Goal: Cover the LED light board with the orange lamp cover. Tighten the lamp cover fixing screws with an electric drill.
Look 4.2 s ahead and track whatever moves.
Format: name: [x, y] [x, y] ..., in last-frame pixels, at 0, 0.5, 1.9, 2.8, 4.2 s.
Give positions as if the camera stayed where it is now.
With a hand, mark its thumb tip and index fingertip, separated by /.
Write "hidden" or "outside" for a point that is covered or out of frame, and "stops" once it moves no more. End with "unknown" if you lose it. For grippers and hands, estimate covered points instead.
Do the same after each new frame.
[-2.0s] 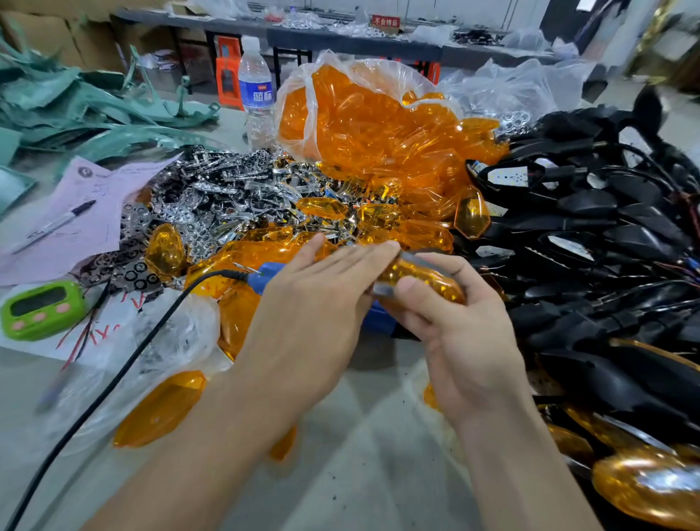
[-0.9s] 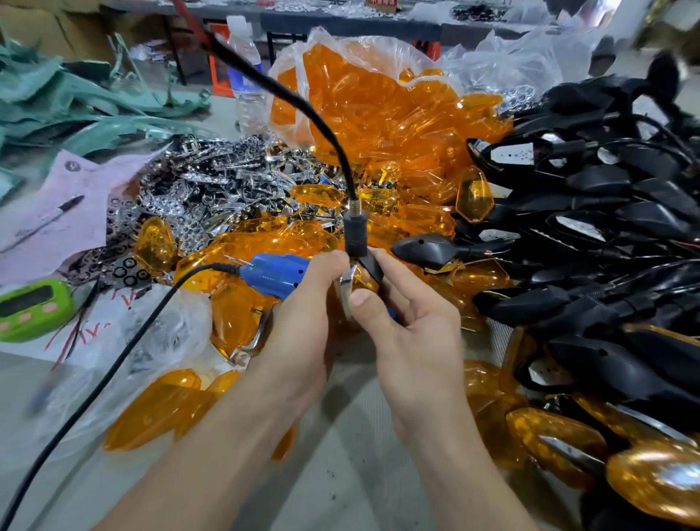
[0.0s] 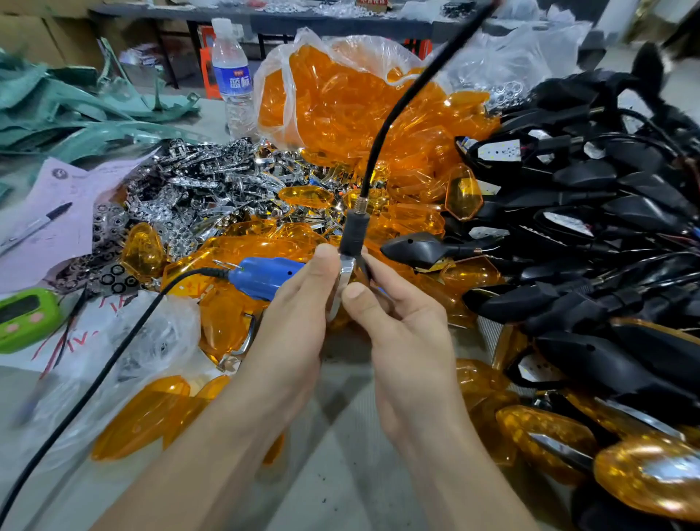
black turn signal light with orange cover and wire: [350, 276] [347, 279] [360, 288] [344, 268] [71, 273]
left hand: [338, 247]/[373, 258] [380, 298]/[365, 246] [346, 305]/[345, 258] [304, 255]/[348, 260] [60, 238]/[103, 255]
right hand: [341, 290]/[340, 254] [355, 306]/[353, 257] [370, 319]/[376, 260] [348, 308]/[361, 246] [165, 321]/[164, 319]

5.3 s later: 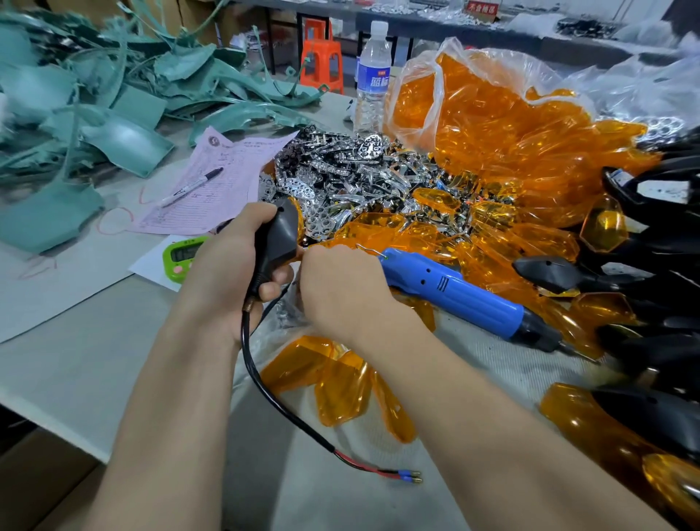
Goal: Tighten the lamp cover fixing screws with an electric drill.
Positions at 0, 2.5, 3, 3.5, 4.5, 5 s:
black turn signal light with orange cover and wire: [278, 235] hidden [377, 245] [409, 267] [434, 288] [431, 285]
blue electric screwdriver: [465, 298] [483, 269] outside outside outside outside
right hand: [303, 279]/[316, 275] [485, 304]/[480, 254] [581, 233]/[655, 185] [548, 212]/[592, 202] [602, 250]/[635, 241] [576, 242]/[558, 219]

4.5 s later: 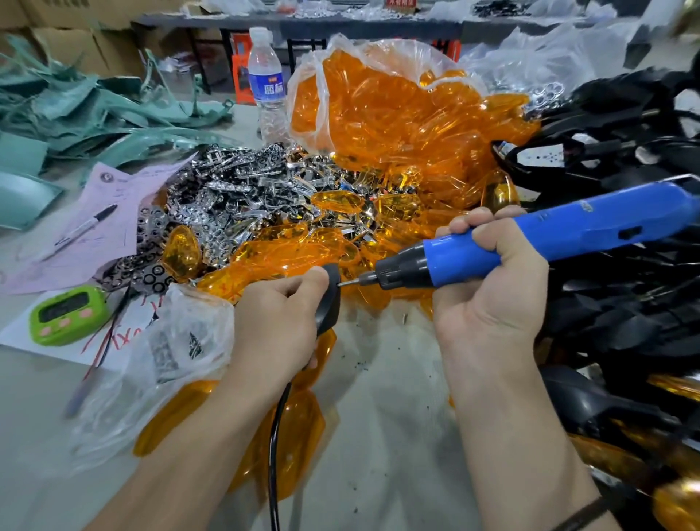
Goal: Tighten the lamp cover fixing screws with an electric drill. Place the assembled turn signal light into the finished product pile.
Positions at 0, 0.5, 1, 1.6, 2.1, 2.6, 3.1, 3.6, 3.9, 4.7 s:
black turn signal light with orange cover and wire: [327, 298] [319, 296] [320, 296] [308, 302] [273, 269] [230, 228] [325, 222] [636, 350] [601, 346] [560, 412]
blue electric screwdriver: [530, 239] [522, 227] [517, 224] [535, 224] [504, 252] [294, 276] [314, 329] stops
orange lamp cover: [252, 460] [252, 460] [252, 460] [252, 460] [252, 460] [252, 460] [252, 460] [252, 460] [252, 460] [309, 435]
orange lamp cover: [293, 443] [293, 443] [293, 443] [293, 443] [293, 443] [293, 443] [293, 443] [293, 443] [293, 443] [362, 399]
left hand: [317, 263]/[327, 311] [311, 257]/[332, 295] [311, 258]/[335, 280] [307, 265]/[295, 314] unknown
right hand: [462, 232]/[494, 216] [428, 229]/[424, 205] [418, 241]/[457, 204] [423, 259]/[446, 194] [450, 243]/[463, 204] [296, 299]/[317, 269] [358, 290]/[358, 262] outside outside/[651, 328] [352, 408]/[354, 358]

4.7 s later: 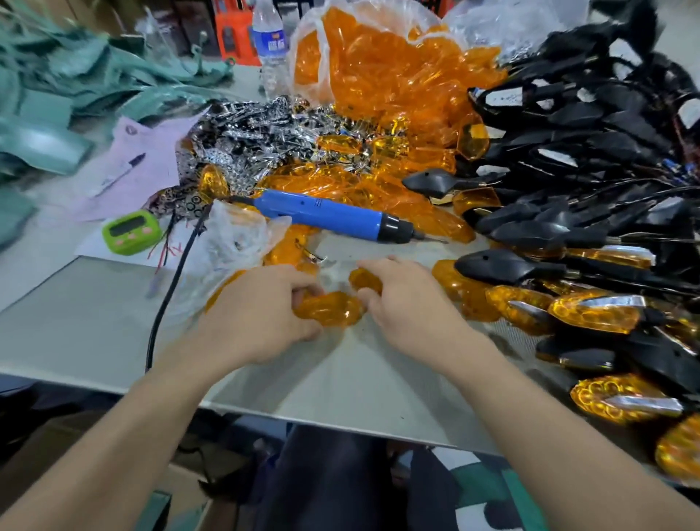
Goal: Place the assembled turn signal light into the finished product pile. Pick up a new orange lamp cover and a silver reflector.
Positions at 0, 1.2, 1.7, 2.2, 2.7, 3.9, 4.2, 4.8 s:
orange lamp cover: [328, 309] [312, 212] [360, 199] [366, 234] [368, 238] [364, 239] [363, 242] [360, 247]
silver reflector strip: hidden [358, 213] [386, 199] [368, 215] [367, 219] [363, 219] [360, 223] [360, 227]
orange lamp cover: [366, 281] hidden [407, 261] stops
left hand: [324, 327]/[323, 293] [314, 223]/[322, 187] [346, 194]/[355, 174] [332, 181]/[370, 207] [335, 188]/[373, 212] [335, 189]/[369, 216] [336, 193]/[367, 214] [349, 214]/[364, 219]
right hand: [360, 284]/[359, 255] [372, 219]/[364, 224] [406, 197]/[385, 199] [390, 205]/[376, 208] [388, 206]/[377, 203] [384, 210]/[377, 203] [379, 216]/[371, 209] [372, 226]/[368, 216]

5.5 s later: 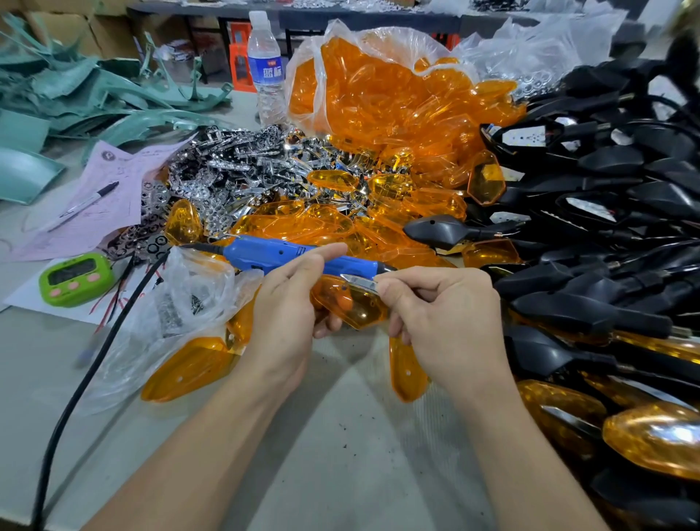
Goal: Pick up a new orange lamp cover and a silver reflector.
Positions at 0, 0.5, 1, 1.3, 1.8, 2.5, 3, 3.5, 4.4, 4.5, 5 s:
orange lamp cover: [350, 301] [355, 282] [361, 298] [355, 299] [350, 307] [341, 283] [345, 260] [345, 254] [350, 272] [353, 274] [355, 287]
silver reflector strip: [361, 284] [375, 268] [364, 281] [357, 283] [357, 292] [355, 284] [349, 281] [348, 278] [385, 280] [382, 278] [371, 280]
left hand: [312, 254]/[348, 249] [313, 248]/[331, 233] [330, 257]/[350, 242] [331, 258]/[357, 261] [346, 269]/[362, 268] [343, 257]/[333, 235] [372, 283]/[351, 234] [356, 274]/[354, 237] [350, 276]/[356, 265] [348, 275]/[358, 268] [356, 283]/[362, 260]
right hand: [383, 277]/[373, 279] [405, 262]/[391, 258] [390, 270]/[382, 259] [381, 274]/[375, 262] [367, 286]/[364, 279] [369, 281]/[359, 273] [366, 289]/[365, 271] [371, 285]/[362, 263] [380, 275]/[383, 251] [378, 276]/[381, 251] [373, 286]/[371, 262]

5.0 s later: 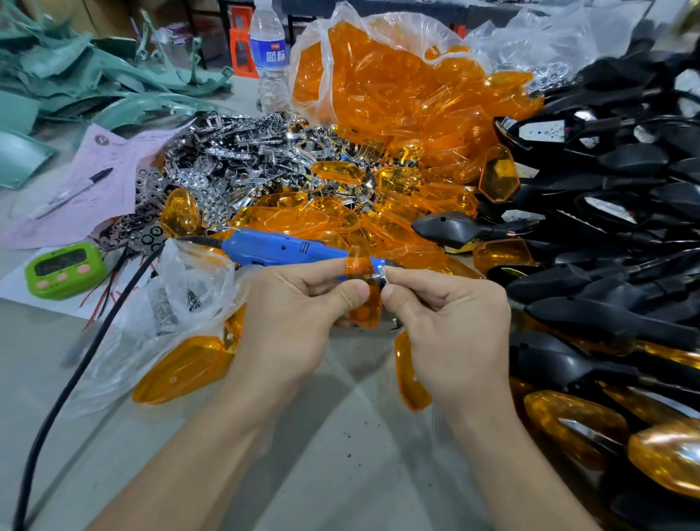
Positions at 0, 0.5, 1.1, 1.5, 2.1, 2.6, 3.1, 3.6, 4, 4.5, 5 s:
orange lamp cover: [363, 287] [361, 286] [343, 262] [348, 268] [354, 259] [358, 258] [358, 258] [365, 263] [357, 262] [358, 268] [360, 277]
silver reflector strip: [381, 279] [376, 279] [356, 265] [365, 274] [367, 269] [366, 278] [368, 285] [373, 287] [355, 277] [354, 272] hidden
left hand: [364, 282]/[371, 258] [367, 282]/[380, 260] [335, 256]/[343, 244] [351, 262]/[353, 244] [346, 263]/[356, 257] [378, 281]/[368, 261] [377, 280]/[361, 239] [383, 278]/[372, 265] [381, 282]/[362, 265] [369, 282]/[382, 279] [355, 281]/[364, 256]
right hand: [382, 286]/[381, 261] [375, 287]/[375, 265] [359, 298]/[376, 252] [357, 302]/[372, 290] [371, 300]/[354, 277] [357, 307]/[361, 280] [365, 308]/[374, 273] [359, 298]/[382, 298] [360, 292]/[368, 297] [364, 293]/[365, 302] [385, 261]/[370, 252]

